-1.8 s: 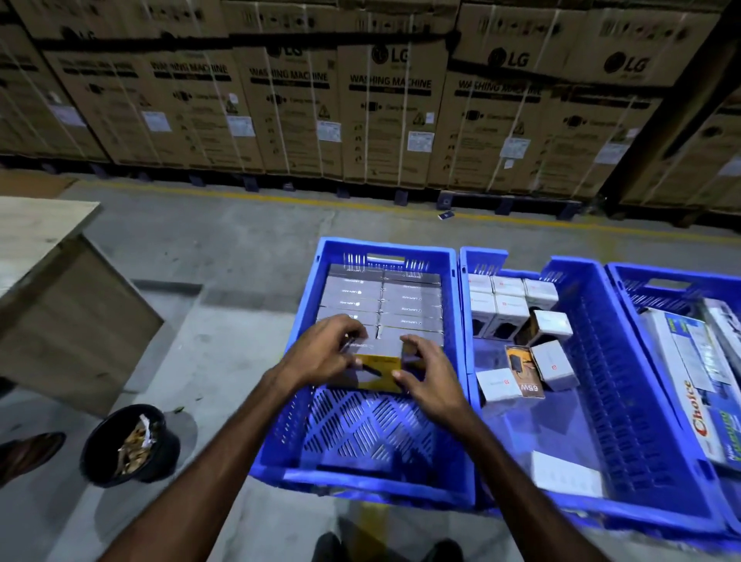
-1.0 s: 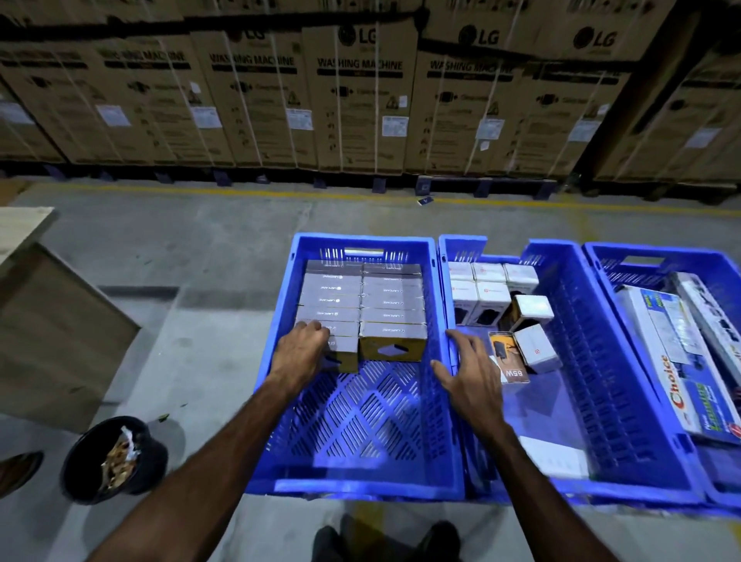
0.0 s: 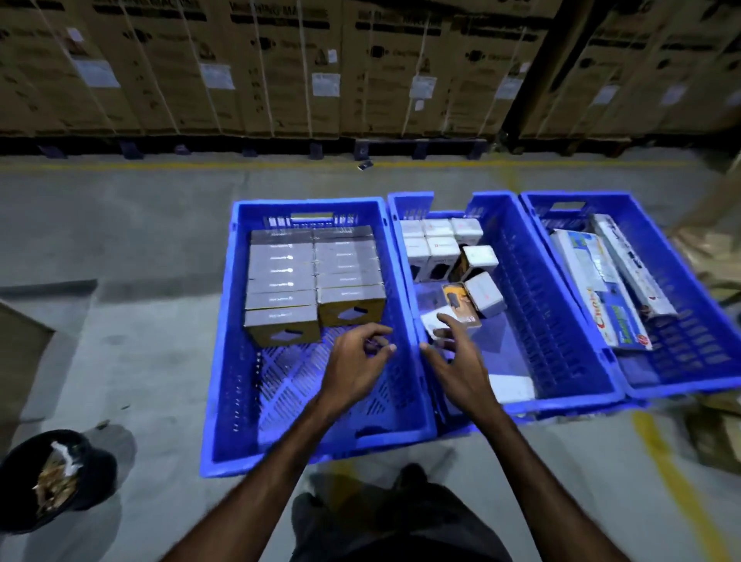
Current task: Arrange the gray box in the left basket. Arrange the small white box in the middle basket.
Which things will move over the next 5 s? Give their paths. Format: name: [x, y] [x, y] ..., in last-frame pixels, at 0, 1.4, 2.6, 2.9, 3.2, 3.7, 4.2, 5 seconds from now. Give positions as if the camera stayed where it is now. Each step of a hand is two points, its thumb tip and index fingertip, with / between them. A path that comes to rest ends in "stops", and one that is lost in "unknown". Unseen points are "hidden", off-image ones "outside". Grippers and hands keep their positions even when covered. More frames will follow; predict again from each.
small white charger box: [476, 262] [485, 257] [480, 241] stops
small white charger box: [485, 294] [485, 294] [487, 292] [503, 264] [516, 260] [463, 255] [433, 259] [440, 265]
left hand: [391, 346]/[391, 335] [441, 288]/[428, 284] [442, 287]/[430, 285] [482, 290]/[471, 266] [509, 289]/[493, 251] [447, 287]/[430, 253] [424, 289]/[415, 269] [429, 291]/[427, 281]
right hand: [422, 346]/[435, 321] [484, 273]/[480, 257] [502, 318]/[477, 269] [498, 267]/[503, 237] [511, 232]/[518, 244] [480, 245]/[469, 227] [438, 272]/[428, 242] [445, 286]/[441, 268]

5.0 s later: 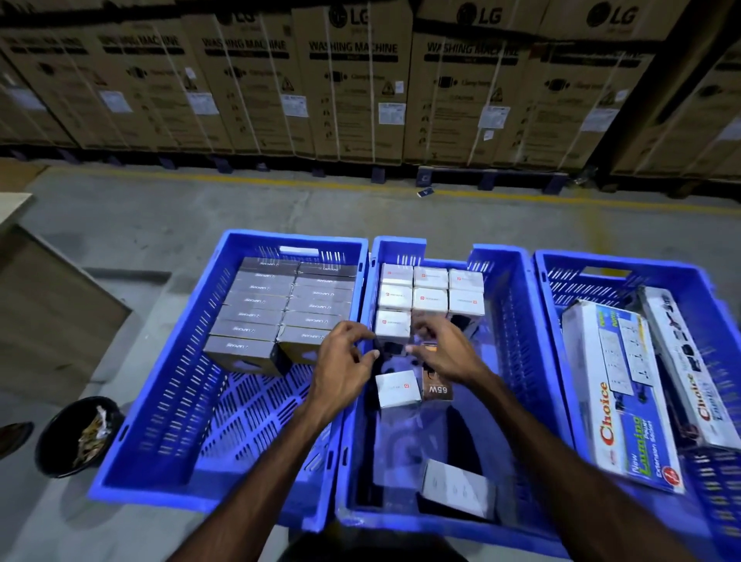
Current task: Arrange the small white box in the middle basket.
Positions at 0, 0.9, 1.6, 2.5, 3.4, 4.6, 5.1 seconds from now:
small white charger box: [398, 394] [419, 356] [408, 329] [466, 322] [475, 330] [428, 331] [428, 331]
small white charger box with orange side: [437, 381] [437, 381] [437, 381] [437, 381] [420, 372] [426, 386] [445, 367]
left hand: [377, 352]/[377, 342] [440, 383]/[405, 329] [386, 326]/[428, 330] [405, 352]/[406, 349] [429, 408]/[429, 391] [412, 372]/[427, 365] [422, 352]/[454, 362]
right hand: [408, 348]/[413, 327] [430, 314]/[436, 335] [435, 313]/[433, 295] [477, 337]/[479, 300] [489, 346]/[492, 312] [472, 346]/[457, 330] [426, 410]/[467, 327]

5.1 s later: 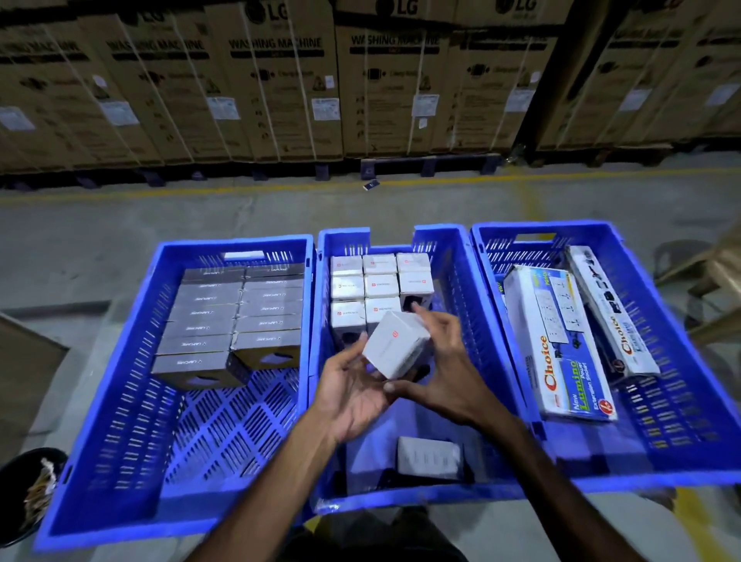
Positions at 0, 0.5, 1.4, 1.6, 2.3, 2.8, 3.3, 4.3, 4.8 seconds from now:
small white charger box with orange side: [397, 344] [421, 329] [425, 341] [434, 317] [421, 312] stops
small white charger box with orange side: [430, 459] [430, 459] [430, 459] [430, 459] [430, 459] [430, 459] [437, 460] [402, 353] [394, 343]
left hand: [375, 334]/[407, 339] [408, 347]/[399, 334] [417, 368]/[397, 335] [400, 367]/[387, 335] [391, 378]/[387, 360] [408, 468]/[423, 397] [417, 465]/[431, 413] [373, 350]/[401, 373] [359, 323]/[376, 341]
right hand: [383, 388]/[413, 304] [451, 297]/[401, 308] [431, 340]/[441, 318] [440, 332]/[451, 303] [445, 323]/[440, 295] [439, 334]/[430, 296] [439, 340]/[442, 318] [419, 343]/[410, 302] [418, 321]/[391, 340]

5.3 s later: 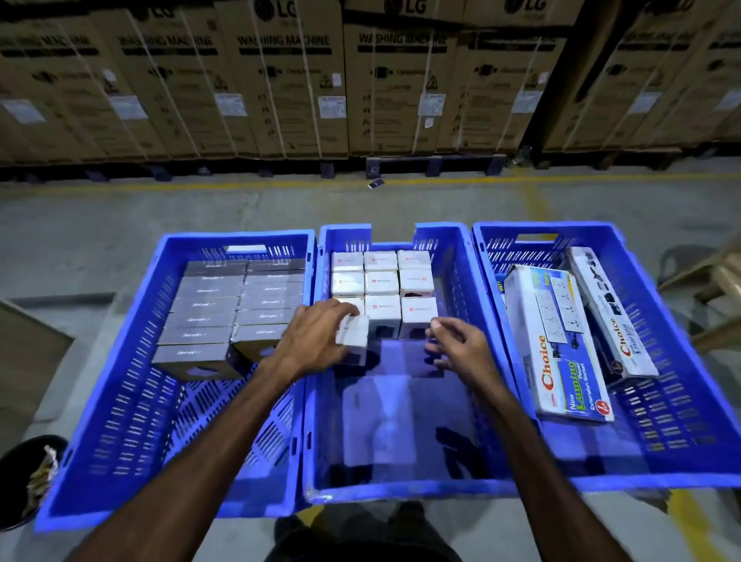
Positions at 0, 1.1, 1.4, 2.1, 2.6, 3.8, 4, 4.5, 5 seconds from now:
left hand: [348, 348]/[353, 313] [342, 352]/[342, 324] [335, 352]/[342, 332] [334, 348]/[343, 331] [341, 347]/[345, 330] [344, 345]/[345, 329] [344, 346]/[345, 331] [358, 341]/[349, 324] [447, 422]/[445, 409]
right hand: [431, 324]/[429, 326] [420, 338]/[412, 335] [430, 323]/[412, 325] [445, 312]/[433, 330] [440, 316]/[421, 329] [436, 261]/[428, 278] [432, 255]/[424, 272] [449, 275]/[438, 282] [528, 394]/[517, 391]

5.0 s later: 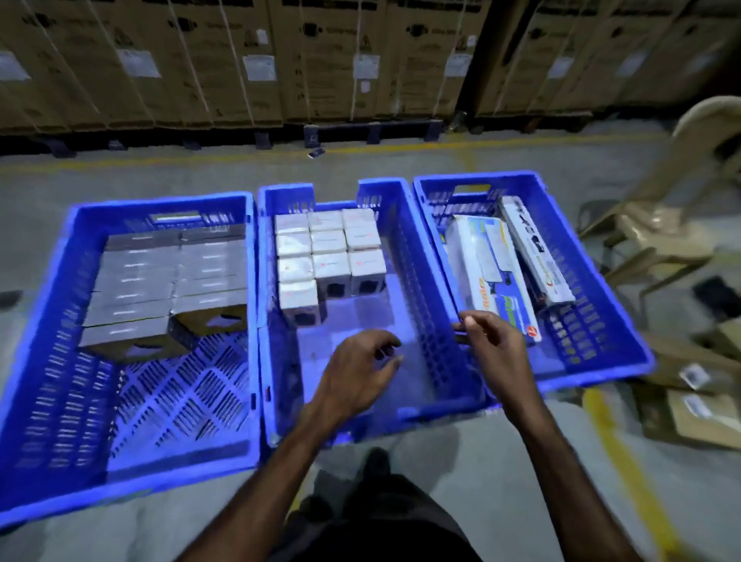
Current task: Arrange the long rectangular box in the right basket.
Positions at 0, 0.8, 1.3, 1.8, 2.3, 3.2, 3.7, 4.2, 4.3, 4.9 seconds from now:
long Choice extension socket box: [492, 276] [505, 277] [499, 277] [541, 248] [554, 234] [630, 222] [601, 220] [588, 228] [594, 227] [619, 223]
long Choice extension socket box: hidden [436, 258] [436, 258] [436, 258] [436, 258] [457, 279] [443, 280] [445, 277] stops
left hand: [399, 357]/[397, 347] [524, 330]/[516, 311] [517, 318]/[483, 323] [554, 297]/[511, 258] [505, 294]/[514, 292] [524, 328]/[515, 301] [492, 334]/[499, 299] [498, 338]/[506, 296] [499, 338]/[503, 304] [499, 336]/[504, 302]
right hand: [468, 321]/[459, 320] [548, 322]/[544, 314] [525, 319]/[520, 296] [540, 287]/[517, 297] [552, 245]/[550, 228] [576, 279]/[595, 253] [535, 284]/[555, 262] [512, 304]/[520, 282] [518, 317]/[514, 285] [528, 324]/[512, 290]

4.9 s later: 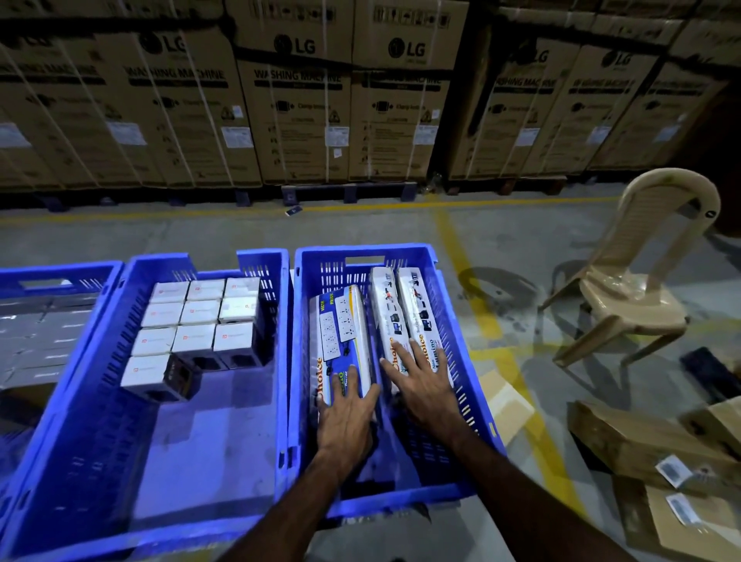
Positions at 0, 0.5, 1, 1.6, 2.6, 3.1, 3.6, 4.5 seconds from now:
long Choice extension socket box: [389, 324] [382, 328] [382, 328] [382, 328] [382, 328] [382, 328] [416, 330] [429, 343]
long Choice extension socket box: [342, 350] [341, 333] [328, 330] [337, 313] [357, 331] [363, 344] [365, 336] [364, 338]
left hand: [364, 427]/[374, 387] [365, 411]/[357, 375] [353, 388]/[332, 359] [300, 366]/[307, 353] [352, 362]/[365, 373] [368, 377]/[364, 360] [365, 364]/[363, 344] [368, 356]/[355, 342]
right hand: [405, 414]/[393, 373] [391, 426]/[384, 372] [370, 394]/[373, 367] [361, 325]/[370, 310] [351, 395]/[368, 360] [419, 361]/[426, 342] [456, 365]/[466, 327] [451, 364]/[465, 327]

